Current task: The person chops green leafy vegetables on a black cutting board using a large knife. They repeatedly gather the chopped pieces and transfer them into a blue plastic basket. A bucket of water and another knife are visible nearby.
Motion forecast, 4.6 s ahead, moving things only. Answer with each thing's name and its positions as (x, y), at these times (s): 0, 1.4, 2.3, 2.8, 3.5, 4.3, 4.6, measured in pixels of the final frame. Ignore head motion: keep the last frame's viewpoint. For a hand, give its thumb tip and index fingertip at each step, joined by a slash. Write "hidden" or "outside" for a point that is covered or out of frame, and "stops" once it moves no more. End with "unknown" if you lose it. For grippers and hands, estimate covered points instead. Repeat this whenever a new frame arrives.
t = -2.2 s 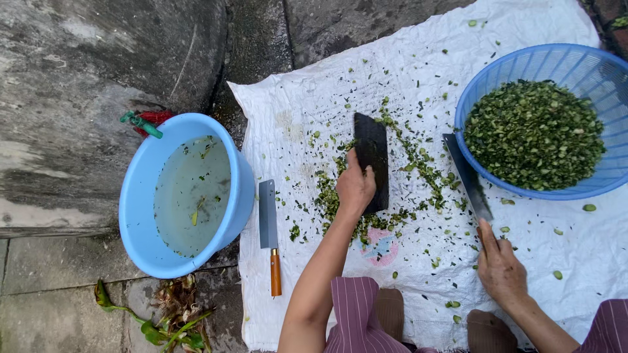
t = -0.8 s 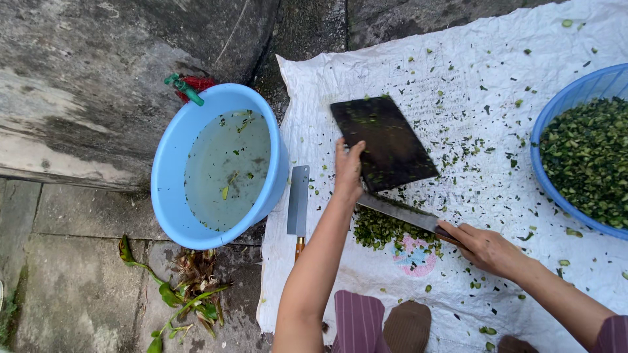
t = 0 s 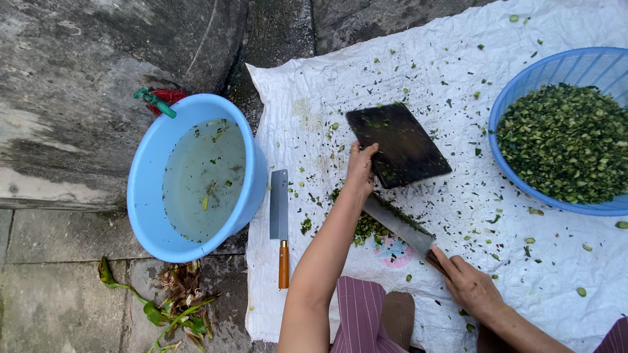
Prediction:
black cutting board: (397, 145) (415, 160) stops
large cleaver with dark wooden handle: (410, 235) (500, 198) stops
pile of chopped greens: (373, 224) (390, 217) (381, 217) (386, 224) (386, 224) (384, 221) (379, 222)
left hand: (378, 144)/(365, 138) (378, 194)/(369, 174) (362, 213)/(343, 195) (360, 202)/(347, 182) (368, 206)/(345, 181) (376, 267)/(360, 202) (369, 262)/(363, 198)
right hand: (446, 278)/(435, 246) (449, 247)/(438, 211) (362, 172)/(370, 138) (370, 160)/(370, 140) (353, 175)/(348, 155) (404, 243)/(404, 198) (405, 259)/(387, 196)

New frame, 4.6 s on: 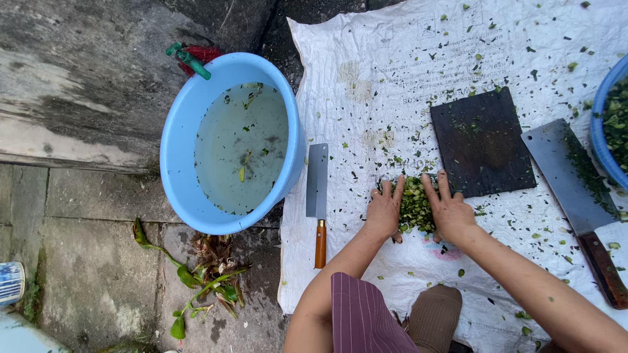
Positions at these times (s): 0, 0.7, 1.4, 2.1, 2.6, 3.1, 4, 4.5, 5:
large cleaver with dark wooden handle: (574, 201) (574, 201) (574, 201) (574, 201) (574, 201) (574, 201) (574, 201) (574, 201) (554, 203)
pile of chopped greens: (415, 204) (421, 184) (467, 139) (476, 136) (476, 136) (476, 136) (476, 133) (477, 136) (485, 150)
left hand: (397, 242)/(396, 176) (416, 209)/(411, 167) (442, 145)/(454, 114) (429, 188)/(427, 168) (401, 189)/(397, 169) (402, 230)/(388, 194) (451, 150)/(459, 127) (452, 114)/(443, 93) (451, 104)/(440, 96)
right hand: (437, 242)/(424, 176) (413, 210)/(415, 165) (470, 154)/(467, 112) (438, 222)/(453, 201) (432, 222)/(437, 199) (429, 230)/(437, 197) (478, 141)/(469, 118) (491, 171)/(485, 135) (527, 255)/(560, 228)

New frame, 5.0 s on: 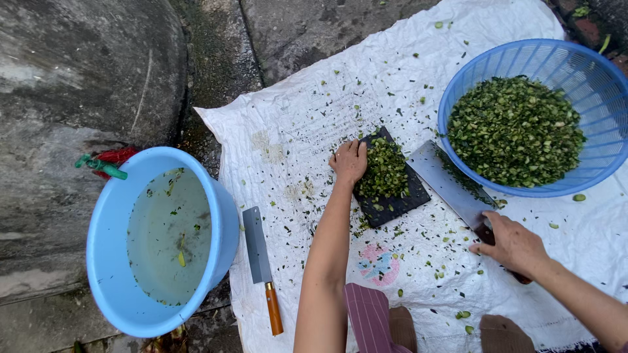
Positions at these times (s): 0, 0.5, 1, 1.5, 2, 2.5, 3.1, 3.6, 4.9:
large cleaver with dark wooden handle: (466, 201) (469, 192) (456, 203) (452, 205) (452, 205) (452, 205) (452, 205) (452, 205) (407, 168)
blue plastic basket of chopped greens: (532, 119) (532, 119) (532, 119) (532, 119) (515, 109) (515, 91) stops
left hand: (365, 139)/(356, 134) (362, 162)/(351, 152) (408, 199)/(405, 181) (463, 247)/(456, 241) (461, 172)/(455, 176) (453, 204)/(456, 171) (463, 238)/(468, 216) (467, 225)/(465, 213) (401, 216)/(358, 175)
right hand: (473, 250)/(489, 218) (481, 226)/(482, 203) (465, 236)/(471, 212) (504, 233)/(506, 203) (498, 237)/(505, 213) (503, 182)/(528, 156) (480, 237)/(483, 207) (461, 216)/(460, 206) (446, 220)/(444, 188)

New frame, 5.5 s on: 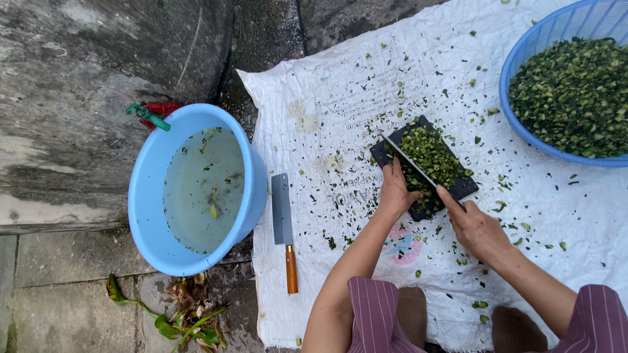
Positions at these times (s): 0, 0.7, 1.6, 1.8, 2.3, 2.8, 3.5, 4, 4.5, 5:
large cleaver with dark wooden handle: (424, 175) (432, 165) (431, 169) (431, 162) (426, 170) (419, 182) (421, 168) (429, 172) (424, 179) (435, 166)
left hand: (420, 198)/(392, 157) (403, 155)/(385, 136) (425, 202)/(398, 164) (424, 198)/(399, 165) (418, 180)/(406, 161) (438, 216)/(396, 179) (407, 184)/(395, 165) (441, 212)/(419, 179) (405, 179)/(386, 161) (420, 185)/(407, 160)
right hand: (450, 217)/(439, 186) (457, 212)/(451, 180) (461, 218)/(453, 188) (463, 217)/(461, 188) (459, 222)/(452, 194) (454, 225)/(443, 197) (455, 224)/(447, 195) (460, 218)/(451, 189) (459, 221)/(448, 193) (465, 217)/(458, 187)

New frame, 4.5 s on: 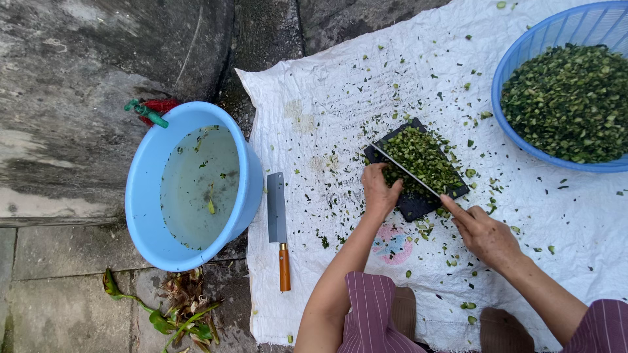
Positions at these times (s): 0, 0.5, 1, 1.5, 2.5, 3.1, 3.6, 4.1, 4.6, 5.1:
large cleaver with dark wooden handle: (417, 180) (429, 168) (418, 169) (470, 166) (479, 167) (456, 176) (431, 184) (427, 167) (416, 166) (419, 163)
left hand: (401, 180)/(383, 162) (416, 187)/(403, 161) (427, 221)/(425, 212) (426, 232)/(441, 222) (403, 136)/(393, 116) (408, 133)/(402, 127) (420, 173)/(398, 143) (414, 180)/(401, 154) (392, 177)/(384, 159) (412, 221)/(385, 185)
right hand: (453, 223)/(443, 195) (459, 220)/(453, 189) (455, 221)/(448, 192) (494, 228)/(499, 198) (492, 225)/(498, 195) (475, 221)/(483, 198) (452, 235)/(448, 208) (454, 218)/(449, 190) (448, 221)/(443, 194) (448, 217)/(443, 186)

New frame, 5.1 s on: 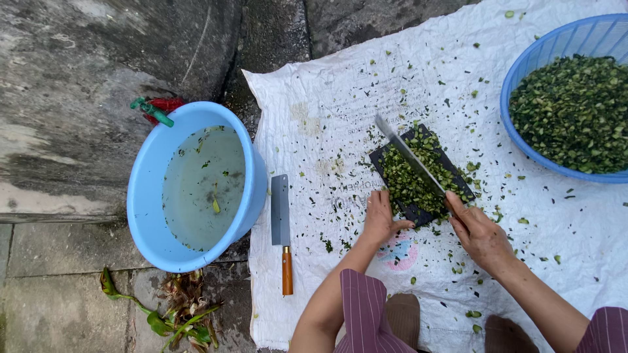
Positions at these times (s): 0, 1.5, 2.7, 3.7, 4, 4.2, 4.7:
large cleaver with dark wooden handle: (422, 169) (431, 170) (436, 171) (471, 148) (459, 150) (441, 169) (419, 188)
left hand: (413, 227)/(387, 190) (407, 188)/(374, 158) (452, 236)/(473, 222) (431, 225)/(441, 224) (427, 187)/(437, 179) (423, 177)/(413, 156) (418, 212)/(385, 175)
right hand: (450, 224)/(446, 193) (460, 223)/(455, 192) (468, 217)/(462, 186) (488, 218)/(502, 181) (480, 218)/(492, 184) (466, 224)/(465, 193) (452, 231)/(443, 203)

